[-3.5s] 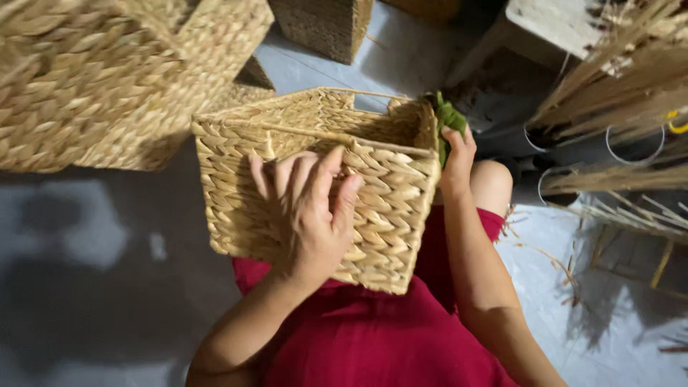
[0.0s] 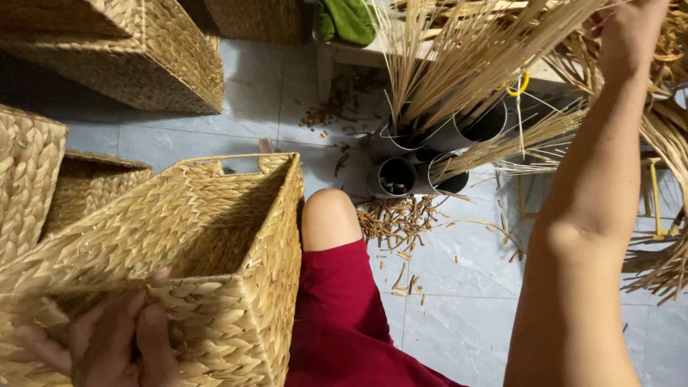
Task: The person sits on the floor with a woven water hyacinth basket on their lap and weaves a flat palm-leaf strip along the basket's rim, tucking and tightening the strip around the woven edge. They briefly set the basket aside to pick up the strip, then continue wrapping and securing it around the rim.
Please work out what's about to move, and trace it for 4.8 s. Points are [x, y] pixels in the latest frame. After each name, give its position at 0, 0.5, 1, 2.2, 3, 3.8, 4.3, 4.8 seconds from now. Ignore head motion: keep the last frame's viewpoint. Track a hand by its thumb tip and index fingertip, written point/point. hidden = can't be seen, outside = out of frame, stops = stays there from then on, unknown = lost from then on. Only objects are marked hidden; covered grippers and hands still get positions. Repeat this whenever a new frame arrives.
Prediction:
woven water hyacinth basket: [172, 274] [155, 297] [148, 340] [149, 370] [170, 372] [182, 361] [180, 363] [183, 356]
flat dried palm-leaf strip: hidden hidden [443, 217] [285, 243] [429, 313] [336, 352] [289, 364] [286, 352]
left hand: [157, 313]/[158, 299] [172, 304]/[164, 294] [192, 327]/[187, 309] [219, 385]/[215, 370] [250, 364]/[242, 357] [249, 364]/[256, 343] [234, 373]/[254, 341] [249, 360]/[250, 343]

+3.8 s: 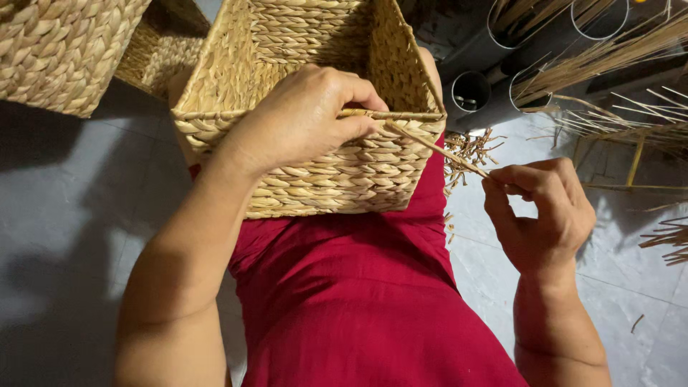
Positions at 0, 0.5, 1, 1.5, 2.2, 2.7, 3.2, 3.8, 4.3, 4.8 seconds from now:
flat dried palm-leaf strip: [446, 154] [414, 133] [413, 120] [389, 116] [404, 167] [405, 177] [396, 153] [492, 161] [469, 131] [501, 162]
left hand: [373, 124]/[381, 111] [358, 128]/[384, 102] [370, 126]/[380, 103] [366, 122]/[380, 101] [362, 138]/[372, 115] [364, 163]/[375, 145] [369, 156]/[378, 140] [370, 149]/[380, 134] [368, 143]/[382, 129] [360, 123]/[381, 126]
right hand: [491, 175]/[503, 179] [455, 159]/[437, 135] [440, 143]/[430, 119] [418, 154]/[398, 126] [414, 186]/[417, 152] [420, 194]/[423, 169] [414, 176]/[407, 157] [395, 179]/[384, 148] [401, 165]/[381, 144] [394, 169]/[384, 138]

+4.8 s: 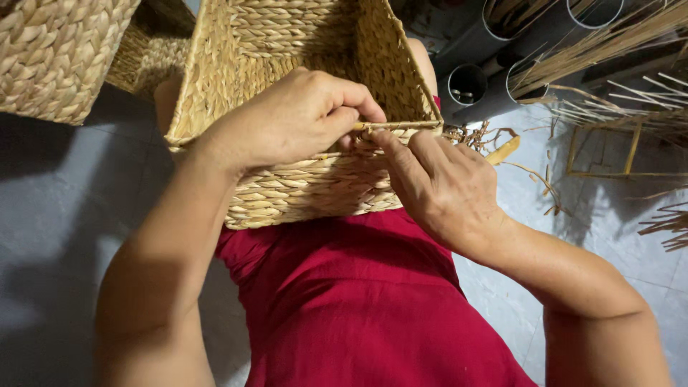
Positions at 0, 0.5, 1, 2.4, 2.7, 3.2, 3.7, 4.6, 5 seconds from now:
woven water hyacinth basket: [303, 113] [301, 109] [296, 111] [301, 103] [300, 102] [306, 102] [304, 101] [299, 96] [297, 93]
flat dried palm-leaf strip: [500, 152] [401, 154] [395, 141] [338, 99] [325, 107] [318, 152] [391, 150] [322, 129] [323, 115]
left hand: [357, 117]/[378, 119] [362, 121]/[378, 118] [361, 111]/[367, 107] [310, 88]/[299, 83] [277, 106]/[292, 99] [343, 95]/[327, 144] [368, 140]/[374, 123] [299, 125]/[322, 113] [296, 116]/[298, 120]
right hand: [392, 162]/[381, 131] [386, 134]/[398, 134] [379, 133]/[392, 123] [378, 132]/[396, 112] [382, 139]/[393, 118] [329, 147]/[328, 126] [390, 154]/[413, 130] [389, 119]/[390, 102] [378, 120]/[381, 103]

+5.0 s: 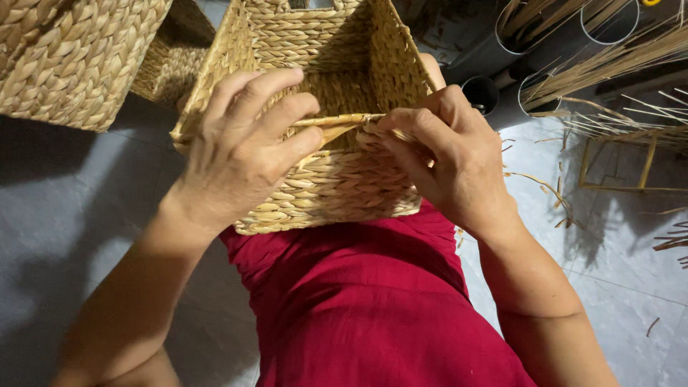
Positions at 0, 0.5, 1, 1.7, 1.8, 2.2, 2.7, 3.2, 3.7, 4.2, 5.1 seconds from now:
woven water hyacinth basket: [312, 113] [315, 115] [323, 110] [324, 111] [324, 112] [324, 113] [327, 113] [320, 114] [319, 112] [321, 111] [326, 107]
flat dried palm-leaf strip: [335, 132] [304, 143] [446, 202] [418, 181] [418, 176] [396, 149] [387, 147] [401, 163] [395, 157] [396, 157] [405, 165]
left hand: [309, 133]/[311, 136] [263, 161]/[270, 155] [429, 169]/[441, 161] [388, 132]/[387, 119] [383, 135]/[383, 124] [385, 124]/[390, 122] [379, 123]/[393, 127] [376, 103]/[379, 101] [356, 42]/[368, 27] [387, 105]/[403, 103] [392, 147]/[418, 126]
right hand: [388, 138]/[391, 123] [395, 141]/[408, 123] [402, 190]/[414, 175] [444, 164]/[450, 144] [425, 160]/[439, 144] [403, 152]/[400, 134] [398, 165]/[396, 134] [444, 115]/[434, 103] [394, 88]/[404, 79] [444, 81]/[441, 64] [413, 90]/[406, 79]

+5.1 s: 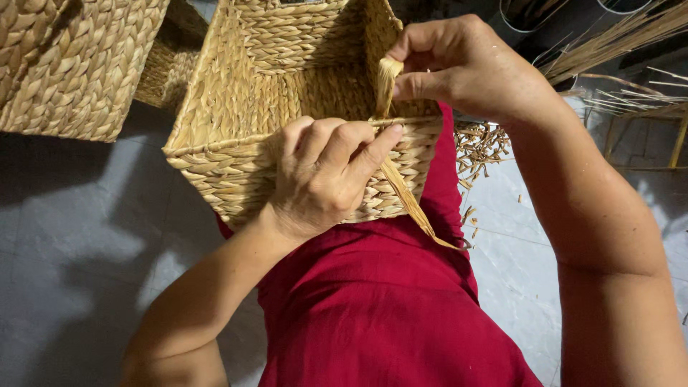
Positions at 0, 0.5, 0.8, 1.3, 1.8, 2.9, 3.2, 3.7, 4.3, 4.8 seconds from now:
flat dried palm-leaf strip: [389, 167] [393, 179] [392, 180] [397, 179] [401, 181] [403, 161] [403, 154] [432, 124] [467, 101] [479, 95]
left hand: [373, 150]/[396, 127] [386, 167]/[399, 143] [379, 168]/[396, 144] [398, 146]/[392, 143] [402, 147]/[407, 137] [375, 145]/[391, 121] [364, 134]/[386, 115] [363, 129]/[391, 123] [388, 133]/[398, 123] [384, 135]/[394, 123]
right hand: [396, 88]/[388, 77] [392, 115]/[391, 102] [395, 118]/[388, 109] [403, 129]/[395, 115] [402, 127]/[395, 130] [453, 161]/[458, 152] [498, 163]/[501, 155] [480, 111]/[469, 108] [568, 62]/[558, 44] [592, 46]/[566, 36]

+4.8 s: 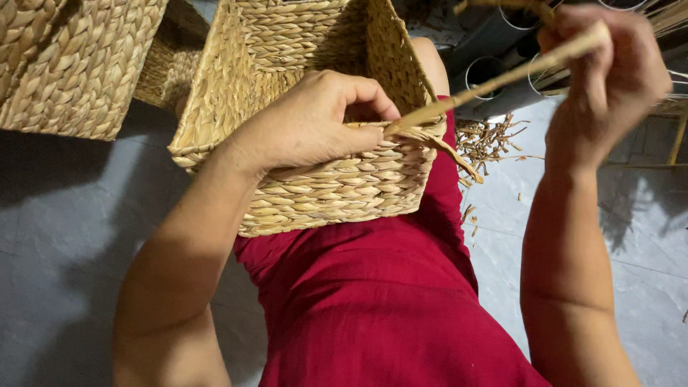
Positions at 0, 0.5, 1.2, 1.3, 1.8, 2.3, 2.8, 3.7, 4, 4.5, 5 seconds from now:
flat dried palm-leaf strip: [478, 91] [418, 84] [460, 106] [464, 104] [520, 169] [516, 220] [500, 208] [445, 231] [421, 220] [403, 206] [415, 213]
left hand: [383, 132]/[393, 120] [371, 112]/[384, 114] [374, 116]/[390, 122] [373, 114]/[390, 121] [385, 136]/[393, 122] [393, 125]/[388, 121] [391, 148]/[389, 136] [389, 138]/[388, 125] [382, 124]/[389, 121] [384, 124]/[396, 125] [377, 122]/[387, 122]
right hand: [592, 42]/[565, 32] [455, 24]/[451, 29] [541, 89]/[532, 91] [547, 87]/[535, 89] [597, 175]/[603, 126] [526, 183]/[534, 168] [457, 142]/[471, 142] [416, 158]/[422, 150] [400, 154]/[399, 133] [412, 172]/[400, 131] [404, 171]/[397, 133]

